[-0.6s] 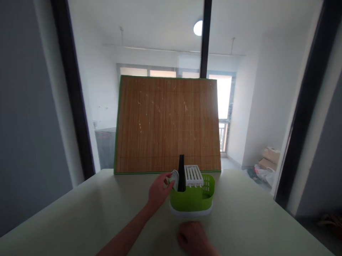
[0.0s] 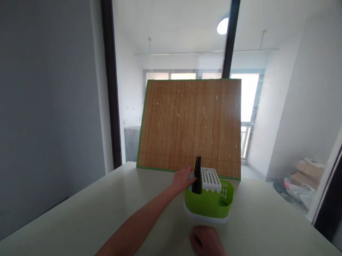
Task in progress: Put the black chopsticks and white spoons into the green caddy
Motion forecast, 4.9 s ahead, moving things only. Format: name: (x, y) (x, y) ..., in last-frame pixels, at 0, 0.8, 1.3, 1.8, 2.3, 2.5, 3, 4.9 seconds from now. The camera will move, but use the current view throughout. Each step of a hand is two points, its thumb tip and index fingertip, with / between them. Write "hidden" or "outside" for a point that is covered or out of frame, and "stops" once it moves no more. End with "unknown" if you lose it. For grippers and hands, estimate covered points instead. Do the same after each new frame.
bunch of white spoons: (191, 179) (159, 179) (111, 240) (115, 240) (122, 228) stops
black chopsticks: (197, 176) (197, 176) (197, 176) (197, 176) (197, 176) (197, 175) (194, 176) (93, 240)
left hand: (195, 179)/(191, 172) (160, 159)/(158, 162) (133, 214)/(134, 211) (141, 209)/(137, 209) (183, 176)/(180, 175) (200, 164)/(196, 166) (200, 165)/(195, 169) (121, 205)/(116, 209)

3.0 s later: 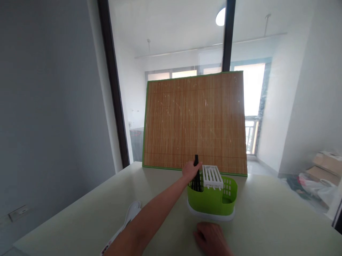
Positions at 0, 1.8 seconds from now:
black chopsticks: (196, 174) (105, 234)
left hand: (201, 162)/(197, 167) (128, 202)/(124, 206)

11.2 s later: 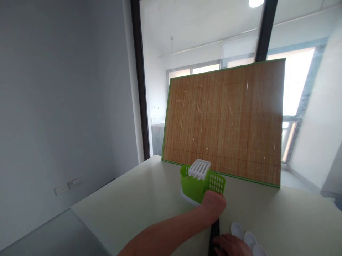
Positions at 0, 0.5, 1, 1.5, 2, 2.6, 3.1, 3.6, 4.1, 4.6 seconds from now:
green utensil caddy: (201, 186) (226, 197) (232, 200) stops
pair of black chopsticks: hidden hidden hidden (212, 230) (209, 232) (183, 229) (190, 216) (214, 214) (210, 219) (205, 192)
left hand: (218, 201)/(219, 201) (260, 223)/(260, 223) (237, 225)/(240, 216) (208, 251)/(206, 245) (209, 252)/(204, 242) (183, 229)/(185, 225) (182, 223)/(186, 223) (217, 222)/(217, 220) (216, 223)/(216, 221) (206, 193)/(207, 191)

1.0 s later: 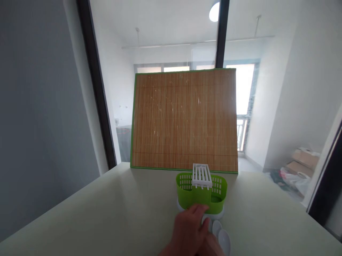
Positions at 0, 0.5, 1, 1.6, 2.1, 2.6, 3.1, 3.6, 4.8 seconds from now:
pair of black chopsticks: hidden (185, 232) (183, 235) (154, 243) (162, 225) (186, 216) (183, 222) (173, 197) (192, 172)
left hand: (206, 220)/(208, 210) outside/(180, 250) outside/(178, 249) (155, 243)/(158, 237) (153, 236)/(158, 235) (187, 224)/(187, 221) (185, 226)/(187, 223) (173, 198)/(175, 195) (191, 178)/(191, 174)
right hand: (187, 246)/(185, 239) (194, 251)/(186, 249) (195, 250)/(188, 251) (194, 250)/(188, 250) (194, 251)/(188, 249) outside/(182, 244) outside/(180, 254) (190, 252)/(184, 243) (192, 250)/(185, 246)

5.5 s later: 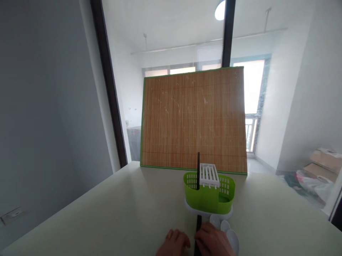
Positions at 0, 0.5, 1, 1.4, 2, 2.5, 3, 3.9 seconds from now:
pair of black chopsticks: (197, 231) (194, 225) (190, 219) (186, 213) (193, 221) (185, 213) (189, 166) (196, 170)
right hand: (200, 241)/(196, 243) (201, 243)/(199, 246) (200, 244)/(197, 245) outside/(189, 241) (192, 252)/(189, 252) (196, 254)/(190, 247) (200, 247)/(192, 245) (200, 248)/(194, 248)

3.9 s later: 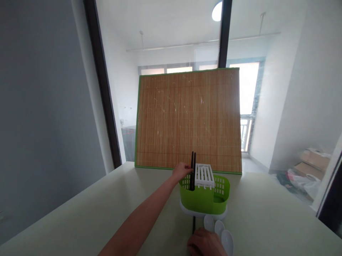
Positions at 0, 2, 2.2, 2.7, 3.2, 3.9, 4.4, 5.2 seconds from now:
bunch of white spoons: (220, 230) (220, 230) (220, 230) (220, 230) (220, 230) (220, 230) (220, 230) (213, 239)
black chopsticks: (194, 225) (188, 216) (187, 216) (191, 221) (175, 193) (189, 170) stops
left hand: (193, 170)/(191, 171) (187, 233)/(187, 226) (188, 231)/(190, 228) (190, 233)/(191, 234) (177, 199)/(177, 195) (189, 171)/(188, 171) (191, 172)/(189, 168) (174, 201)/(176, 196)
right hand: (194, 249)/(188, 250) (187, 254)/outside (188, 252)/(186, 251) (186, 254)/(183, 252) (192, 247)/(186, 233) (194, 250)/(185, 240) (194, 250)/(186, 245) (216, 219)/(213, 217)

